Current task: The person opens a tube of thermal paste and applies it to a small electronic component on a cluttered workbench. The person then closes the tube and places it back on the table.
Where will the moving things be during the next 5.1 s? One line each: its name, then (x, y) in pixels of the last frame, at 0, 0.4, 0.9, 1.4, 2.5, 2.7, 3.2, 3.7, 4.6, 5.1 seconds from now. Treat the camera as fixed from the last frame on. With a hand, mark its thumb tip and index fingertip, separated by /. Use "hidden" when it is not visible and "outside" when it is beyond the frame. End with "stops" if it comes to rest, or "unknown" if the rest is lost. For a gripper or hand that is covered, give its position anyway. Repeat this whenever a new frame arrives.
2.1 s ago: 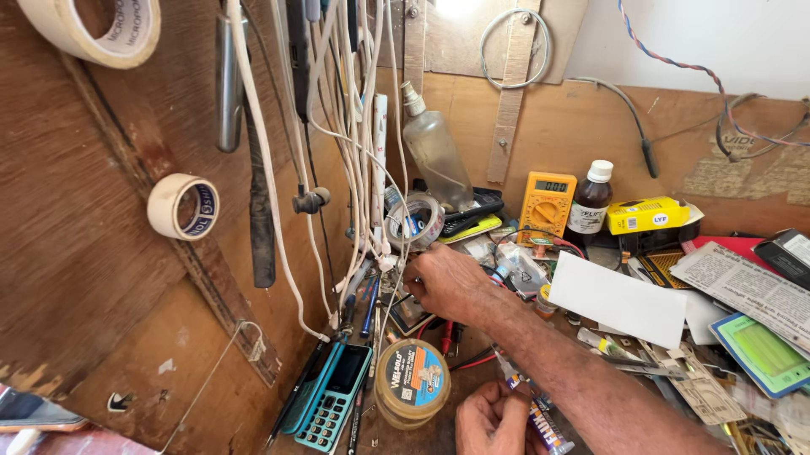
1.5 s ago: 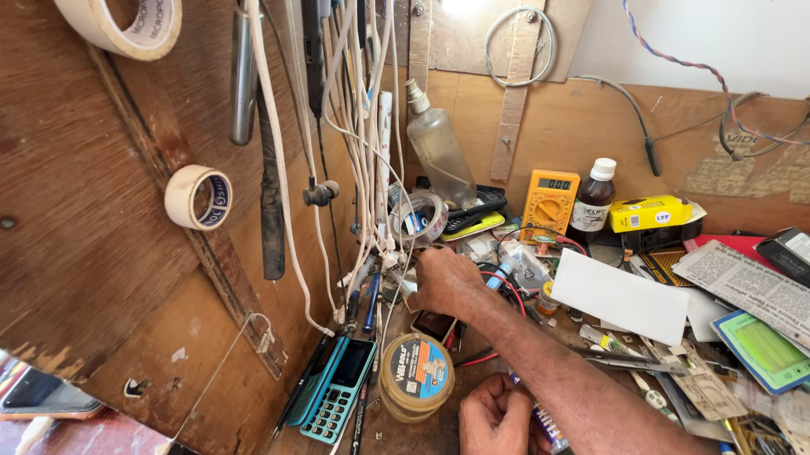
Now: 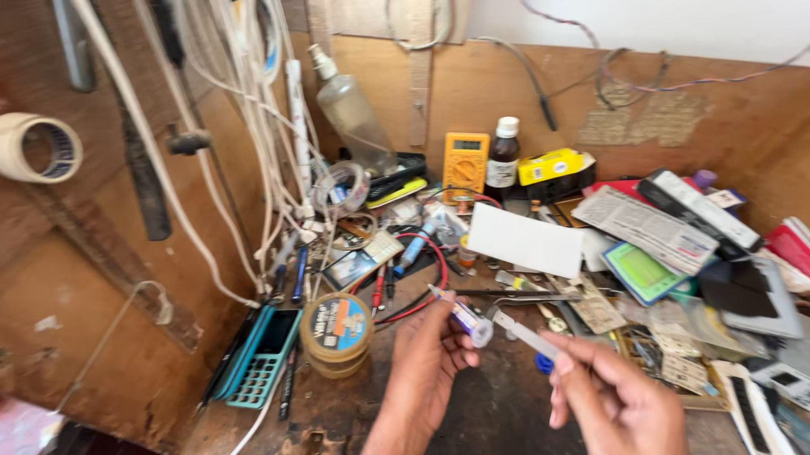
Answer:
purple-labelled paste syringe tube: (466, 317) (472, 317) (474, 318) (486, 304) (515, 345) (524, 347) (517, 345) (509, 339) (510, 341) (513, 345)
translucent plastic plunger: (529, 339) (530, 356) (523, 356) (525, 341) (584, 378) (593, 376) (585, 365) (572, 354) stops
left hand: (444, 298)/(464, 307) (452, 295)/(469, 308) (451, 294)/(467, 306) (470, 283)/(482, 298) (501, 331)/(518, 353) (508, 333)/(526, 355) (502, 332)/(519, 346) (491, 326)/(513, 342) (492, 329)/(513, 347) (496, 332)/(517, 348)
right hand: (565, 358)/(553, 332) (558, 376)/(556, 346) (549, 379)/(548, 349) (546, 366)/(544, 341) (603, 336)/(541, 346) (615, 335)/(548, 346) (600, 321)/(543, 341) (583, 310)/(532, 331) (581, 307)/(532, 335) (585, 308)/(536, 338)

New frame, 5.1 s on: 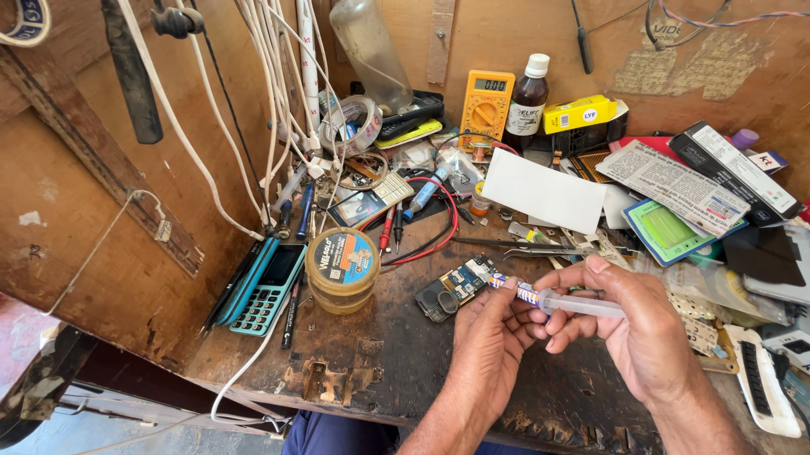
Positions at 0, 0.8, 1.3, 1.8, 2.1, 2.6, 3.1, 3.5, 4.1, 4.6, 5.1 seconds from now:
purple-labelled paste syringe tube: (523, 292) (527, 294) (527, 295) (544, 302) (539, 301) (530, 298) (531, 299) (535, 303) (542, 307) stops
translucent plastic plunger: (590, 307) (597, 312) (597, 313) (620, 333) (612, 328) (600, 321) (602, 322) (607, 326) (615, 329) stops
left hand: (505, 279)/(526, 296) (512, 283)/(532, 300) (513, 283)/(533, 300) (528, 290)/(549, 307) (524, 290)/(544, 307) (515, 285)/(534, 301) (516, 286)/(536, 302) (518, 291)/(541, 308) (524, 294)/(547, 311) stops
right hand: (605, 256)/(547, 286) (614, 263)/(553, 290) (614, 266)/(555, 290) (636, 291)/(574, 301) (625, 285)/(566, 302) (610, 280)/(557, 296) (612, 280)/(558, 299) (617, 283)/(563, 301) (628, 288)/(574, 306) stops

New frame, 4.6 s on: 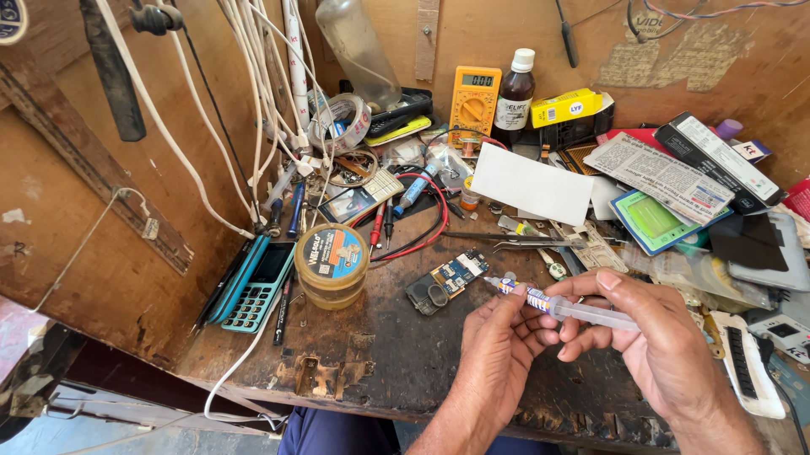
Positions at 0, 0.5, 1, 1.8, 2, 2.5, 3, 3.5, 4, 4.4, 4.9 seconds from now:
translucent plastic plunger: (602, 316) (603, 315) (605, 312) (605, 307) (603, 304) (601, 298) (606, 304) (613, 310) (609, 315) (604, 326) (605, 320)
right hand: (615, 275)/(560, 296) (617, 274)/(563, 294) (619, 272)/(564, 293) (621, 263)/(567, 287) (617, 259)/(566, 283) (613, 254)/(560, 280) (618, 258)/(565, 285) (626, 263)/(573, 289) (616, 275)/(569, 286) (616, 289)/(565, 297) (618, 280)/(567, 295)

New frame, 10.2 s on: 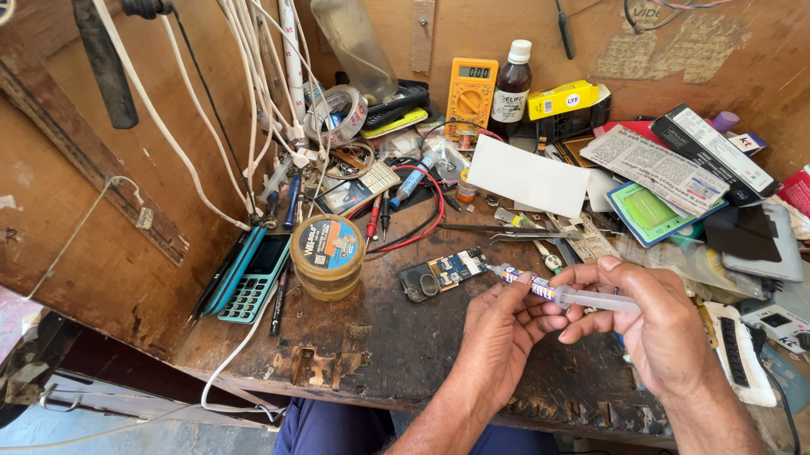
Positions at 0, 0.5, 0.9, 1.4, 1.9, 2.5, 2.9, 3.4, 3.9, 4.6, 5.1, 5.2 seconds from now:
purple-labelled paste syringe tube: (534, 284) (535, 281) (521, 276) (515, 272) (529, 275) (541, 265) (543, 262) (536, 246) (540, 234) stops
translucent plastic plunger: (604, 301) (609, 300) (594, 306) (572, 303) (595, 322) (644, 280) (646, 267) (622, 232) (630, 219) (617, 219) (622, 220) (623, 221)
left hand: (519, 273)/(542, 289) (519, 269)/(538, 286) (508, 265)/(524, 279) (506, 261)/(519, 273) (517, 264)/(527, 276) (527, 261)/(542, 271) (526, 259)/(539, 267) (522, 245)/(539, 250) (459, 286)/(443, 245) (443, 288)/(441, 250) stops
right hand: (621, 260)/(569, 283) (625, 261)/(571, 278) (613, 274)/(563, 278) (589, 310)/(574, 292) (566, 321)/(570, 289) (611, 269)/(681, 252) (603, 267)/(692, 251) (554, 250)/(668, 211) (572, 227)/(664, 200) (562, 227)/(652, 198) (568, 229)/(656, 201) (570, 229)/(658, 203)

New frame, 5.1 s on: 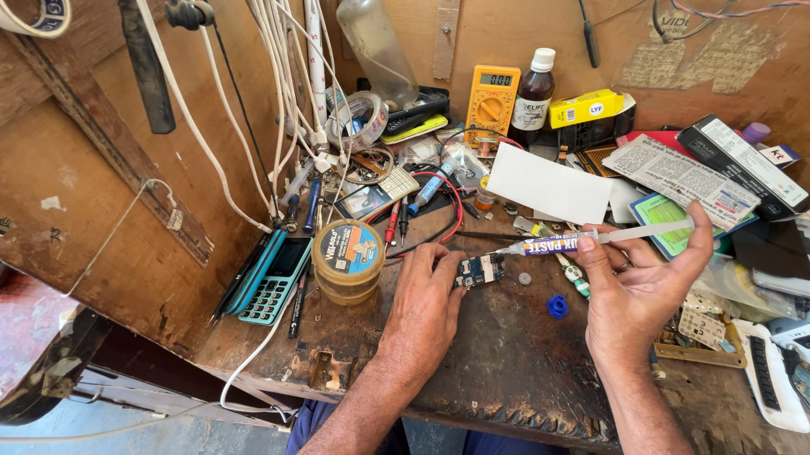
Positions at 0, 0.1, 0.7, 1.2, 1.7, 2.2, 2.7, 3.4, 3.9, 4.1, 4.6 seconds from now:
purple-labelled paste syringe tube: (556, 244) (557, 245) (568, 245) (571, 247) (571, 250) (572, 247) (576, 249) (578, 249) (565, 245) (559, 240) (548, 241)
translucent plastic plunger: (647, 231) (649, 232) (656, 242) (658, 246) (658, 249) (660, 247) (663, 249) (666, 252) (654, 241) (653, 232) (639, 231)
small phone circuit board: (461, 276) (460, 275) (474, 280) (474, 280) (474, 280) (474, 280) (474, 280) (484, 276) (469, 276) (465, 270) (468, 267)
left hand: (459, 293)/(458, 255) (460, 292)/(457, 254) (457, 252)/(464, 221) (462, 252)/(464, 231) (458, 247)/(468, 217) (468, 244)/(472, 221) (469, 240)/(478, 227) (479, 255)/(487, 223) (468, 293)/(461, 239) (465, 286)/(462, 237) (466, 287)/(470, 242)
right hand: (591, 239)/(684, 213) (592, 239)/(686, 215) (605, 241)/(694, 223) (610, 242)/(695, 225) (610, 243)/(694, 229) (610, 243)/(696, 228) (614, 245)/(696, 234) (617, 247)/(700, 234) (603, 240)/(694, 221) (601, 235)/(699, 216) (586, 235)/(683, 212)

